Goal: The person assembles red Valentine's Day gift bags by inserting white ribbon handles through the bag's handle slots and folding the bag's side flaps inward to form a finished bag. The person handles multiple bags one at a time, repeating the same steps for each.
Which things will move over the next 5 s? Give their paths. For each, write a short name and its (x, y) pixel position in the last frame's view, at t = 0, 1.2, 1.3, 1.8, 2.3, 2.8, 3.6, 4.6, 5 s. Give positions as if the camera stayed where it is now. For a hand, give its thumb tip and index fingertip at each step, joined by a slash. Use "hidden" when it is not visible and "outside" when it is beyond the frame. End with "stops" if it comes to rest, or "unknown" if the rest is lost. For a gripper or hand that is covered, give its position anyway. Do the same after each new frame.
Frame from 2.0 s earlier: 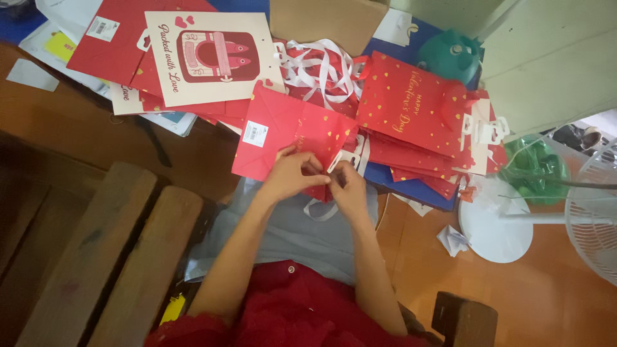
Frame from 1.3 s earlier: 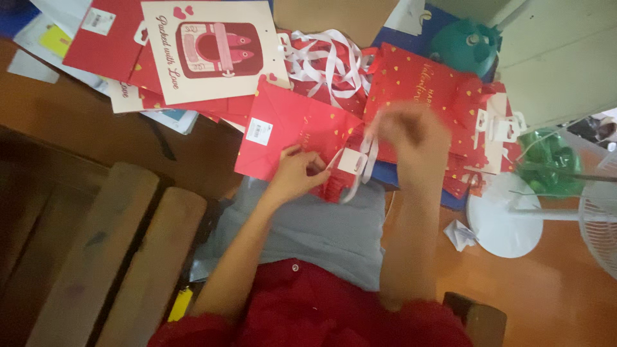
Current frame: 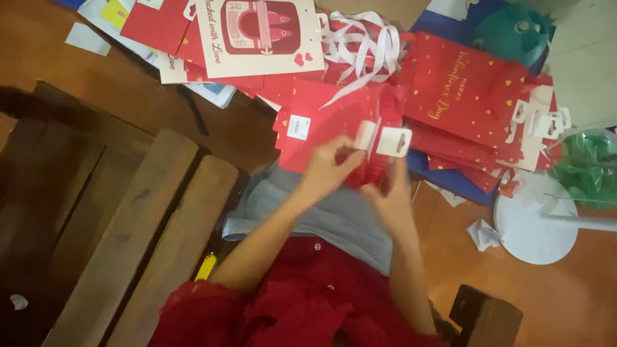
red Valentine's gift bag with gold hearts: (339, 128) (253, 36) stops
red Valentine's gift bag with gold hearts: hidden (339, 127) (339, 127) (338, 131) (325, 137) stops
white ribbon handle: hidden (387, 128) (397, 147) (392, 150) (366, 150) (366, 149) (350, 147) (347, 140) (346, 140)
white ribbon handle: (349, 88) (365, 99) (370, 102) (370, 105) (356, 116) (417, 68) stops
left hand: (361, 154)/(357, 152) (375, 150)/(381, 138) (381, 155)/(384, 141) (389, 137)/(381, 134) (359, 160)/(353, 156) (363, 154)/(357, 149) (357, 143)/(353, 140) (352, 136)/(352, 134) (341, 129)/(339, 127)
right hand: (367, 185)/(396, 145) (389, 141)/(391, 125) (405, 153)/(406, 139) (398, 162)/(397, 150) (369, 149)/(376, 138) (401, 109)/(428, 89) (372, 148)/(377, 133) (373, 141)/(376, 140) (368, 144)/(364, 141)

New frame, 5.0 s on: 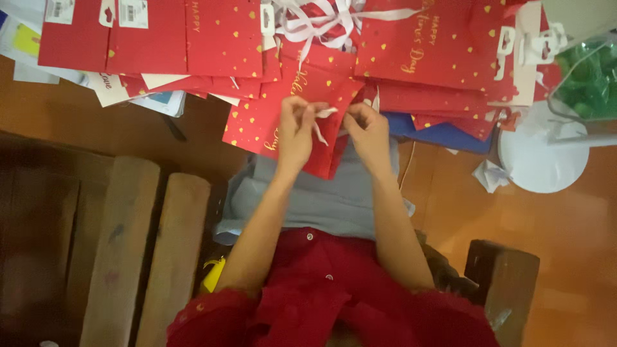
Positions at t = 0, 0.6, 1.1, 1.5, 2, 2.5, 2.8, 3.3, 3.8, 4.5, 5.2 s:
white ribbon handle: (319, 118) (324, 112) (316, 108) (318, 104) (309, 94) (302, 88) (295, 90) (320, 93) (300, 97) (265, 117) (268, 117)
left hand: (310, 106)/(308, 104) (318, 106)/(319, 106) (317, 103)/(317, 102) (334, 112)/(327, 110) (333, 112)/(329, 109) (334, 110)/(332, 109) (332, 108)/(330, 106) (331, 107)/(324, 104) (315, 100)/(311, 91) (330, 144)/(322, 140) (338, 142)/(325, 134)
right hand: (345, 115)/(340, 113) (347, 114)/(343, 112) (343, 118)/(341, 114) (347, 115)/(345, 115) (346, 121)/(346, 114) (344, 119)/(344, 116) (345, 118)/(344, 116) (346, 115)/(343, 115) (357, 109)/(346, 112) (348, 129)/(348, 113) (341, 146)/(342, 127)

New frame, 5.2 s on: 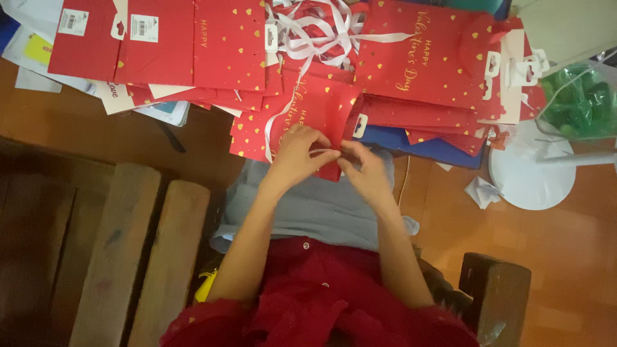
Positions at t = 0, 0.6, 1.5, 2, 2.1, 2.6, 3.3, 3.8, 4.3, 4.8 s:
white ribbon handle: (269, 130) (269, 130) (276, 130) (278, 128) (279, 128) (281, 126) (354, 148) (349, 144) (359, 144) (341, 155)
left hand: (335, 155)/(323, 147) (331, 152)/(323, 151) (334, 146)/(322, 152) (333, 145)/(321, 152) stops
right hand: (339, 160)/(340, 141) (333, 156)/(336, 149) (339, 150)/(342, 146) (338, 152)/(341, 148) (342, 149)/(345, 146) (335, 154)/(340, 150) (339, 152)/(340, 148) (334, 155)/(337, 146) (359, 145)/(349, 156) (334, 154)/(335, 144)

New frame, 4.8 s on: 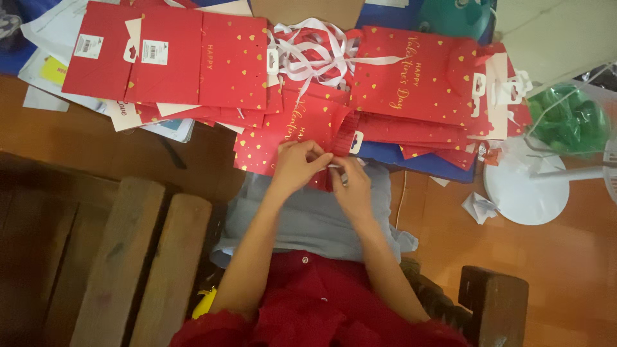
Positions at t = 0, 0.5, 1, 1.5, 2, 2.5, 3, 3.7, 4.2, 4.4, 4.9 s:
white ribbon handle: (339, 170) (340, 162) (342, 165) (343, 163) (340, 165) (342, 168) (345, 171) (354, 164) (360, 157) (360, 156) (344, 158)
left hand: (331, 156)/(321, 159) (330, 155)/(321, 158) (330, 156)/(321, 160) (330, 155)/(321, 159) (331, 156)/(321, 160) (330, 156)/(320, 159) (332, 164)/(324, 163) (327, 164)/(323, 160) (328, 162)/(322, 159) (327, 164)/(324, 162) (336, 169)/(325, 157)

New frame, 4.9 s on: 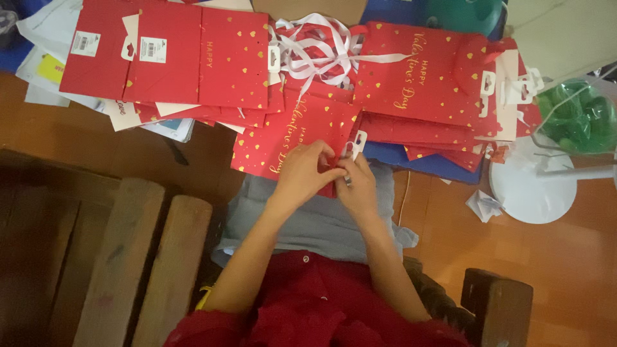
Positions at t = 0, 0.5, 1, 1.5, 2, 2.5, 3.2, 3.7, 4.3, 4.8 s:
red Valentine's gift bag with gold hearts: (296, 143) (291, 149) (292, 158) (320, 109) (294, 140) (294, 139) (292, 142) (292, 146) (291, 148) (293, 151)
white ribbon handle: (347, 160) (330, 154) (303, 185) (355, 177) (353, 175) (352, 173) hidden hidden hidden hidden
left hand: (339, 172)/(328, 159) (317, 163)/(314, 158) (304, 161)/(305, 155) (301, 186)/(299, 184) (349, 152)/(337, 140) (346, 154)/(338, 149) (328, 153)/(324, 149) (319, 162)/(317, 156) (323, 147)/(323, 138) (320, 148)/(321, 143)
right hand: (338, 171)/(339, 164) (352, 169)/(354, 143) (350, 176)/(340, 155) (379, 146)/(377, 164) (363, 152)/(360, 149) (357, 41)/(378, 2) (352, 144)/(358, 119) (334, 148)/(342, 128) (332, 146)/(335, 134) (336, 149)/(333, 137)

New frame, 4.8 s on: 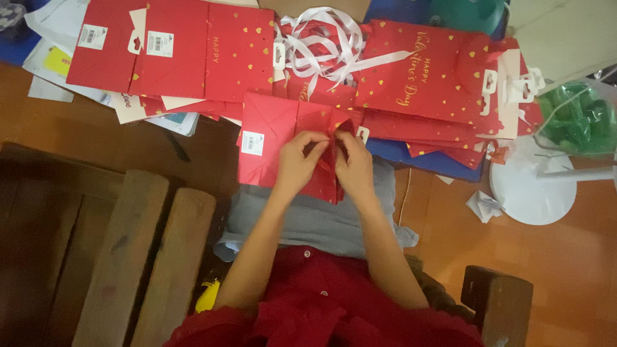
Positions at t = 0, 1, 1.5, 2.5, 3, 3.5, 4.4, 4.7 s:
red ribbon handle: (325, 157) (310, 143) (318, 144) (316, 138) (316, 134) (316, 132) (321, 137) (324, 135)
left hand: (324, 144)/(325, 139) (304, 128)/(308, 130) (331, 139)/(328, 129) (328, 137)/(320, 125) (329, 137)/(319, 126) (327, 135)/(319, 126) (322, 131)/(321, 131) (318, 130)/(316, 128)

